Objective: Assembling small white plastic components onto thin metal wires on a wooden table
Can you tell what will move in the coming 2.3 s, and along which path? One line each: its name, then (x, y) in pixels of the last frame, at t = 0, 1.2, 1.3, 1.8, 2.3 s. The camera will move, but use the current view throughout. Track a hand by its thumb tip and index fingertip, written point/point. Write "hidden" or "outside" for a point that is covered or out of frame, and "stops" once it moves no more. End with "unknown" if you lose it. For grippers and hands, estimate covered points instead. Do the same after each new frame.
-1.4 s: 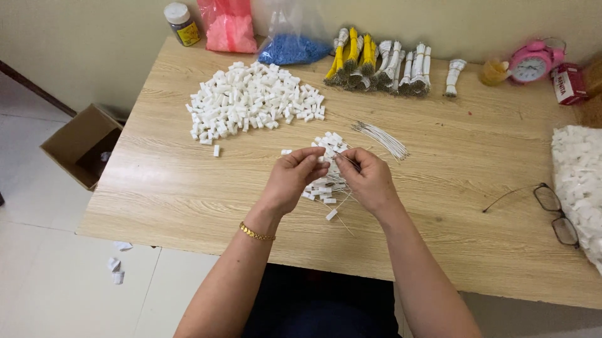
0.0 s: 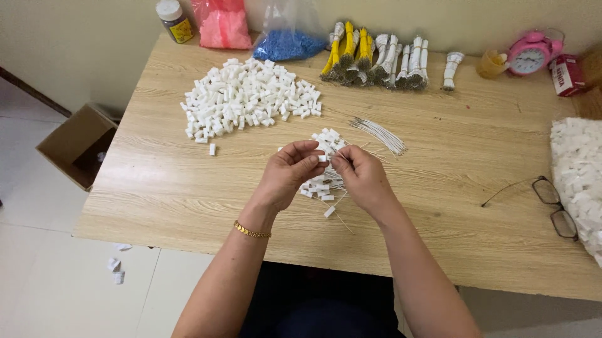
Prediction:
small white plastic connector: (212, 149) hidden hidden (316, 153) (321, 155)
left hand: (316, 158)/(316, 145) (233, 152)/(229, 144) (252, 143)/(252, 134) (313, 151)/(314, 137) (316, 152)/(318, 140)
right hand: (333, 161)/(334, 163) (344, 156)/(339, 148) (341, 154)/(338, 150) (336, 164)/(335, 164) (331, 163)/(333, 164)

